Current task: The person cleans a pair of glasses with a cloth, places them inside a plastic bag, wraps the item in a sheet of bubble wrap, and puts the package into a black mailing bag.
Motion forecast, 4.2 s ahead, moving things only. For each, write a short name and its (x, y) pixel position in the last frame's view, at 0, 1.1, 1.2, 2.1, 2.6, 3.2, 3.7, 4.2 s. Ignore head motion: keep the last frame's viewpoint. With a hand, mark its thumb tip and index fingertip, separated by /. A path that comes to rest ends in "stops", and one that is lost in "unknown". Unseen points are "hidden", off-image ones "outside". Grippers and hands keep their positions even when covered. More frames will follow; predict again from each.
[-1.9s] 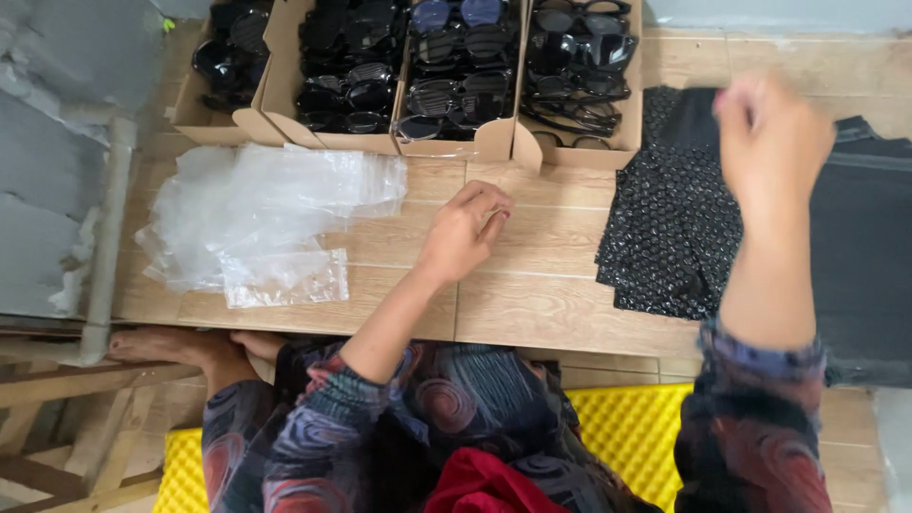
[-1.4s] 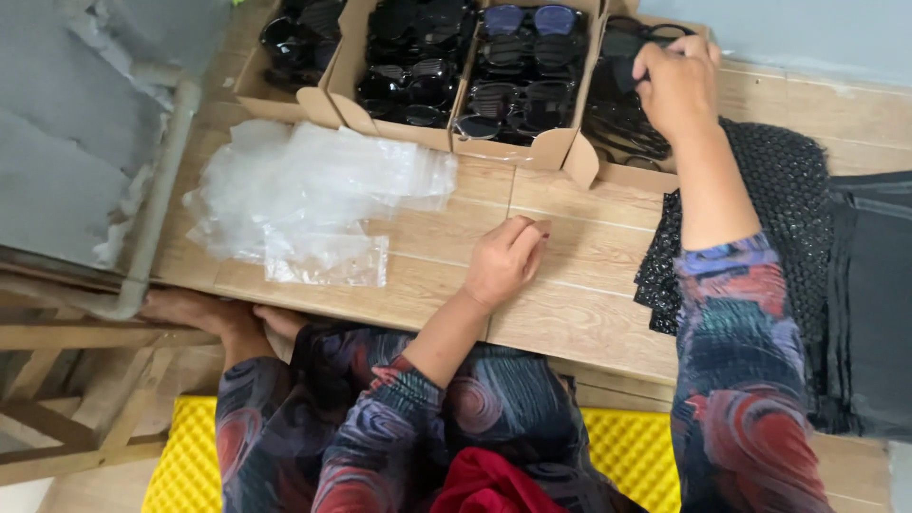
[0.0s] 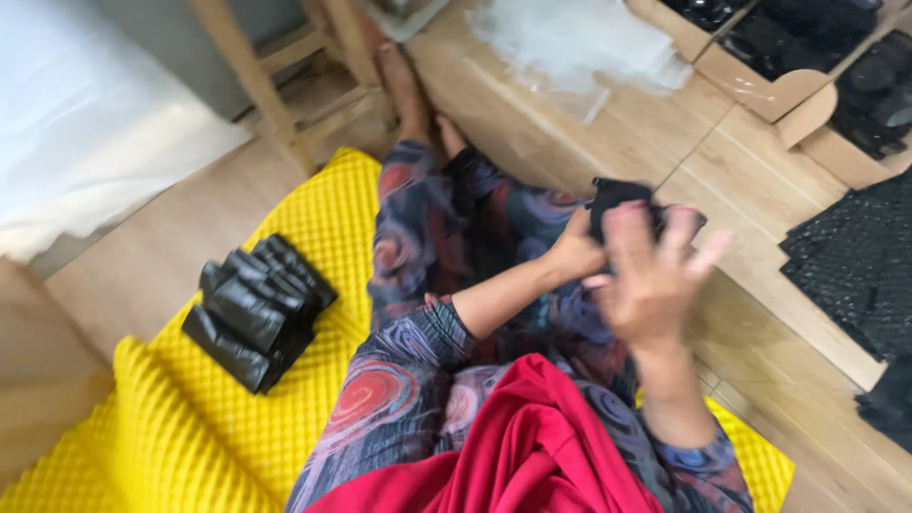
black sunglasses: (641, 217) (630, 218) (637, 206) (679, 119) (710, 95) (713, 93) (706, 105) (715, 105)
black cleaning cloth: (621, 207) (683, 247) (717, 222) (729, 98) (776, 128) (716, 124) (689, 139) (705, 136)
left hand: (612, 191)/(613, 177) (628, 207)/(628, 192) (636, 190)/(636, 177) (681, 114)/(686, 113) (704, 99)/(705, 105) (709, 90)/(703, 110) (708, 99)/(700, 117) (712, 100)/(705, 115)
right hand: (591, 279)/(615, 207) (634, 320)/(682, 245) (659, 285)/(708, 217) (714, 123)/(728, 104) (773, 120)/(778, 122) (747, 123)/(711, 147) (692, 144)/(695, 131) (712, 137)/(698, 150)

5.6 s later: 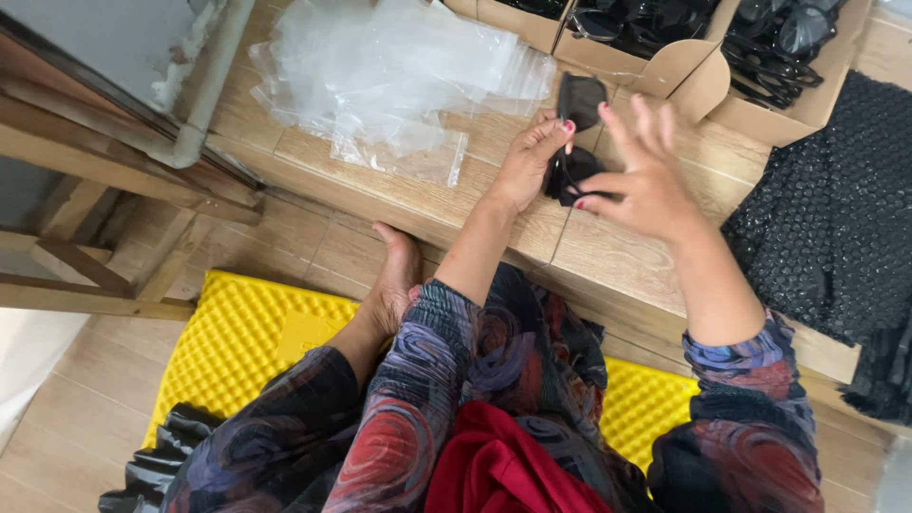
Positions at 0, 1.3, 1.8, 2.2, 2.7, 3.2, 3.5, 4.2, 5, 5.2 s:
black sunglasses: (576, 138) (581, 166) (582, 166) (586, 141) (583, 164) (577, 173) (572, 163) (557, 126) (574, 168) (588, 161)
black cleaning cloth: (574, 177) (596, 128) (611, 133) (657, 126) (587, 133) (612, 112) (626, 111) (536, 168) (593, 130) (580, 132)
left hand: (571, 126)/(568, 151) (590, 148)/(579, 173) (591, 146)/(584, 170) (589, 141)/(567, 163) (598, 157)/(598, 155) (591, 154)/(602, 122) (561, 123)/(601, 136) (536, 100)/(578, 121) (573, 145)/(591, 130) (583, 163)/(589, 131)
right hand: (579, 203)/(580, 194) (588, 167)/(592, 126) (614, 174)/(597, 126) (670, 115)/(655, 125) (619, 181)/(605, 122) (624, 161)/(614, 101) (605, 161)/(609, 95) (549, 243)/(528, 186) (585, 186)/(577, 120) (588, 214)/(570, 154)

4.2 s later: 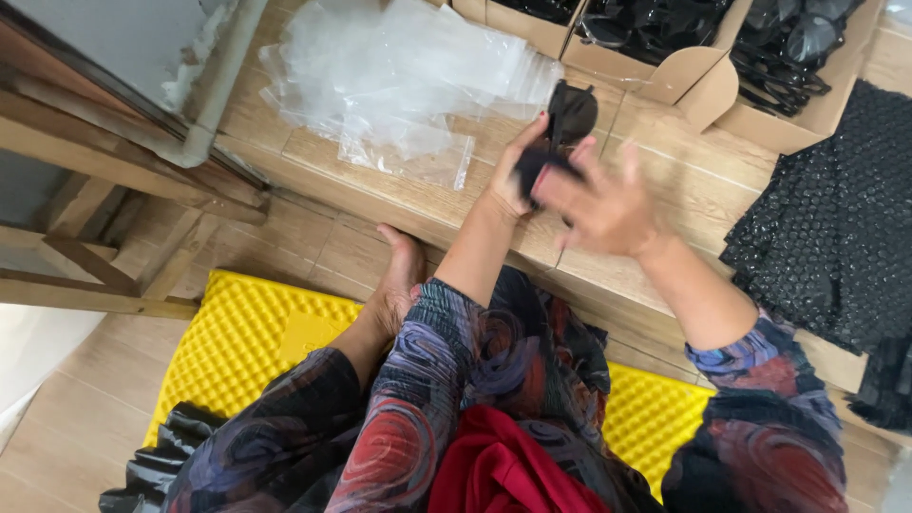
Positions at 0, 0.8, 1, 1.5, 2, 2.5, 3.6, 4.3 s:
black sunglasses: (564, 131) (581, 173) (596, 166) (591, 175) (593, 177) (586, 114) (558, 109) (598, 148)
black cleaning cloth: (543, 172) (601, 135) (588, 137) (619, 122) (616, 125) (585, 149) (582, 148) (604, 175)
left hand: (544, 105)/(586, 126) (580, 149)/(599, 135) (591, 167)/(597, 135) (595, 182)/(602, 113) (591, 181)/(597, 145) (582, 151)/(574, 103) (550, 118)/(549, 97) (599, 161)/(603, 134)
right hand: (556, 247)/(535, 190) (592, 191)/(584, 125) (595, 218)/(578, 159) (619, 195)/(609, 135) (606, 198)/(614, 128) (586, 211)/(575, 145) (562, 223)/(552, 161) (601, 160)/(635, 111)

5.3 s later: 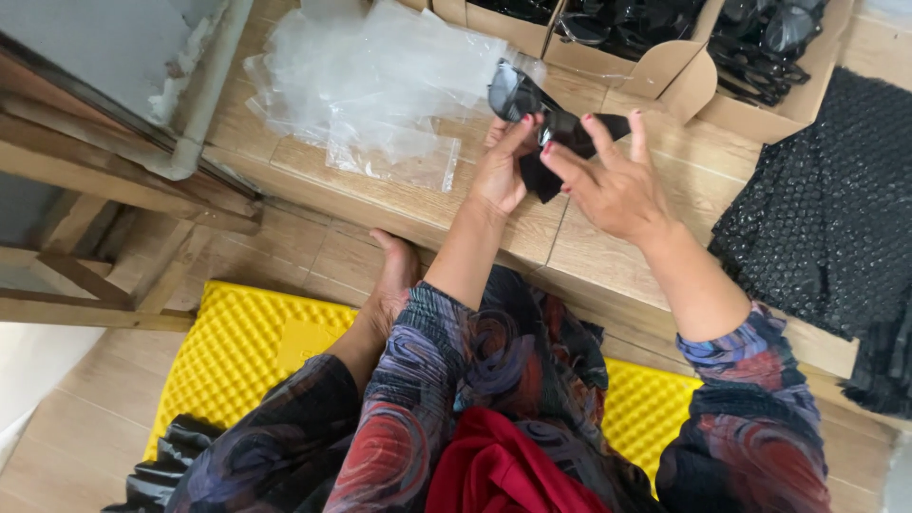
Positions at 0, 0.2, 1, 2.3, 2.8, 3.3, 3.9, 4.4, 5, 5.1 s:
black sunglasses: (539, 114) (550, 116) (569, 134) (555, 123) (581, 145) (571, 137) (576, 143) (554, 126) (580, 152) (580, 165)
black cleaning cloth: (567, 157) (569, 159) (595, 150) (678, 126) (582, 177) (584, 177) (613, 158) (580, 184) (593, 118) (603, 122)
left hand: (534, 116)/(530, 108) (547, 123)/(548, 109) (560, 134)/(567, 113) (554, 126)/(555, 127) (573, 146)/(576, 162) (567, 139)/(579, 143) (572, 134)/(573, 149) (549, 119)/(557, 132) (572, 161)/(576, 164) (575, 162)/(582, 164)
right hand: (561, 184)/(543, 148) (574, 155)/(555, 139) (597, 151)/(604, 162) (688, 120)/(716, 93) (614, 183)/(610, 137) (602, 193)/(592, 205) (639, 142)/(638, 151) (589, 192)/(590, 160) (596, 145)/(598, 149) (596, 153)/(620, 137)

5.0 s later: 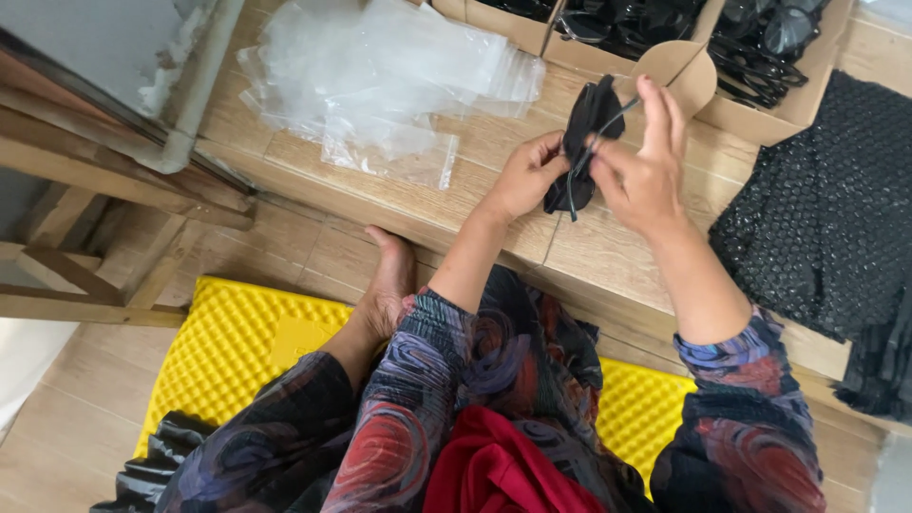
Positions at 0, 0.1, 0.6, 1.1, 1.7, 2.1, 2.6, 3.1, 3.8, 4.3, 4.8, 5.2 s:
black sunglasses: (581, 154) (581, 167) (589, 159) (582, 168) (586, 141) (579, 181) (580, 133) (537, 112) (556, 133) (581, 164) (580, 158) (581, 156)
black cleaning cloth: (594, 120) (605, 124) (600, 133) (605, 128) (643, 132) (601, 130) (560, 129) (530, 177) (529, 180) (585, 136) (600, 129) (604, 127)
left hand: (573, 163)/(577, 166) (576, 163)/(583, 166) (581, 170)/(582, 170) (578, 169)/(581, 168) (575, 156)/(566, 160) (576, 167)/(575, 164) (556, 159)/(563, 159) (536, 117)/(537, 131) (565, 136)/(564, 135) (580, 167)/(584, 167) (576, 154)/(577, 165) (574, 150)/(576, 159)
right hand: (598, 147)/(599, 151) (598, 155)/(622, 140) (611, 163)/(609, 165) (606, 149)/(615, 153) (681, 153)/(658, 144) (584, 210)/(581, 133) (557, 210)/(552, 168) (543, 221)/(536, 202) (543, 241)/(543, 202) (587, 198)/(579, 157) (604, 183)/(599, 152) (599, 161)/(605, 149)

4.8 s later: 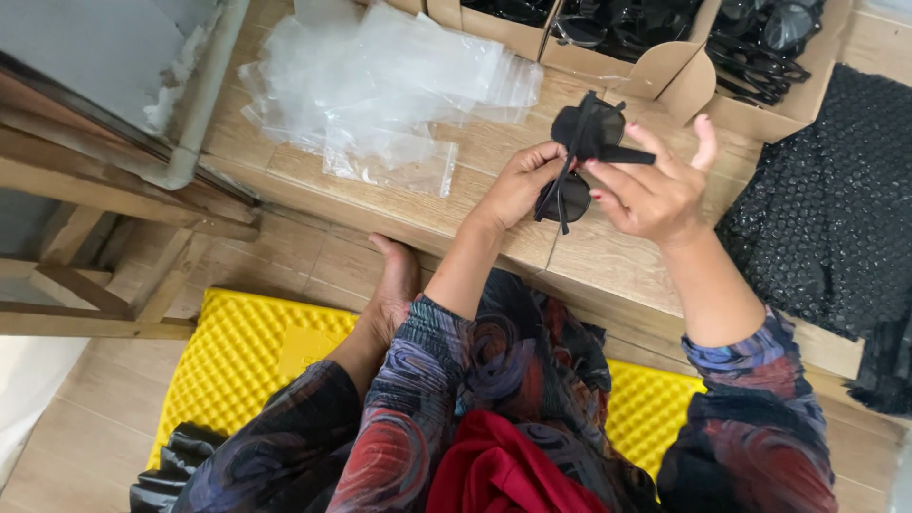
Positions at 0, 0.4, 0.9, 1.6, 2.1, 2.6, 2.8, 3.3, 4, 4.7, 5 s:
black sunglasses: (576, 162) (577, 160) (576, 157) (575, 171) (575, 170) (557, 178) (557, 166) (578, 145) (633, 118) (624, 97) (624, 94)
black cleaning cloth: (596, 133) (599, 130) (645, 154) (597, 135) (602, 139) (567, 160) (548, 176) (597, 164) (752, 114) (584, 139) (585, 137)
left hand: (572, 159)/(573, 169) (570, 154)/(572, 163) (567, 153)/(563, 169) (575, 166)/(585, 170) (571, 156)/(584, 164) (555, 139)/(565, 146) (545, 136)/(552, 136) (543, 141)/(535, 96) (567, 152)/(570, 147) (550, 148)/(550, 136) (548, 144)/(550, 136)
right hand: (602, 187)/(595, 155) (595, 164)/(601, 152) (673, 125)/(671, 135) (589, 158)/(589, 137) (584, 165)/(592, 169) (546, 220)/(550, 182) (543, 233)/(540, 192) (604, 188)/(616, 181) (785, 96)/(772, 119) (573, 199)/(581, 125) (572, 199)/(582, 126)

